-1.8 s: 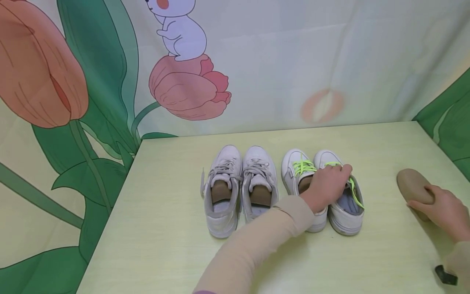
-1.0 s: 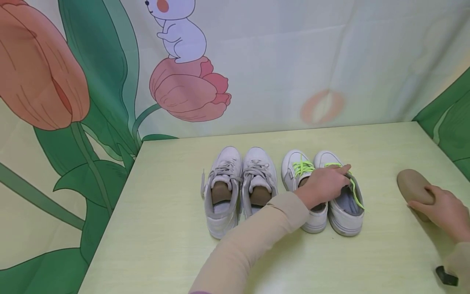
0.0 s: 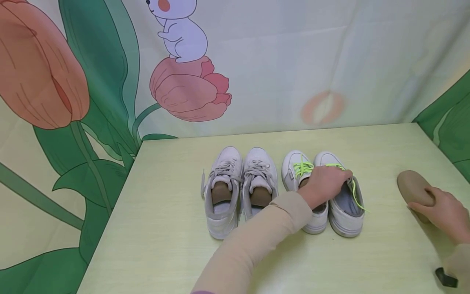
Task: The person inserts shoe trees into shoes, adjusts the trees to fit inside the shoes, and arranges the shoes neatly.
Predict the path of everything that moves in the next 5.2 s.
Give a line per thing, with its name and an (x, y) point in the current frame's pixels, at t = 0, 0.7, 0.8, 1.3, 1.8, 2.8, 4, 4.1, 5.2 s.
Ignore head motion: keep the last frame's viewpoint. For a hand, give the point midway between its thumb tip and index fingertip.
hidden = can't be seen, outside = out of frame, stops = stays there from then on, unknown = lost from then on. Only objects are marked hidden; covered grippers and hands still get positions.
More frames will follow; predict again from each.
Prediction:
brown foam shoe tree: (417, 192) (417, 193) (416, 194) (414, 189) (410, 188) (390, 198) (372, 212) (378, 210) (375, 217)
right hand: (392, 188) (392, 189) (392, 190) (390, 185) (386, 183) (370, 192) (352, 205) (357, 203) (356, 209)

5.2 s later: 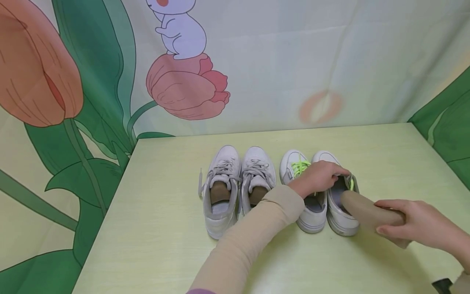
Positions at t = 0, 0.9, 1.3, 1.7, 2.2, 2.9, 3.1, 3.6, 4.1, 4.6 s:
brown foam shoe tree: (373, 216) (367, 213) (365, 209) (373, 205) (376, 204) (363, 206) (363, 205) (355, 202) (349, 198) (348, 196)
right hand: (354, 208) (351, 204) (346, 199) (353, 198) (356, 197) (342, 195) (342, 194) (334, 195) (329, 193) (328, 188)

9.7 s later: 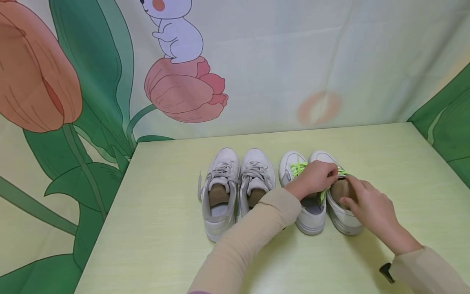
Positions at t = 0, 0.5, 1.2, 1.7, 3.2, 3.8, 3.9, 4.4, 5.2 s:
right hand: (327, 184) (325, 184) (325, 185) (329, 179) (339, 178) (331, 183) (331, 184) (341, 189) (328, 185)

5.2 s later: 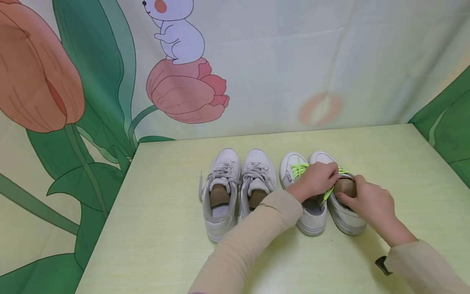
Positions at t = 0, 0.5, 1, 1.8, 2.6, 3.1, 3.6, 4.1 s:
right hand: (329, 186) (327, 183) (326, 183) (327, 184) (324, 183) (325, 181) (336, 178) (340, 185)

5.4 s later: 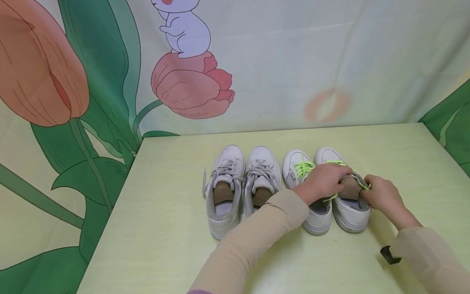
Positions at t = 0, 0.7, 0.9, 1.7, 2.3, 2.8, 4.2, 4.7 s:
left hand: (330, 175) (329, 175) (329, 176) (330, 176) (325, 176) (325, 173) (324, 175) (317, 177)
right hand: (344, 186) (343, 185) (343, 185) (344, 185) (341, 176) (335, 182) (332, 183) (337, 171)

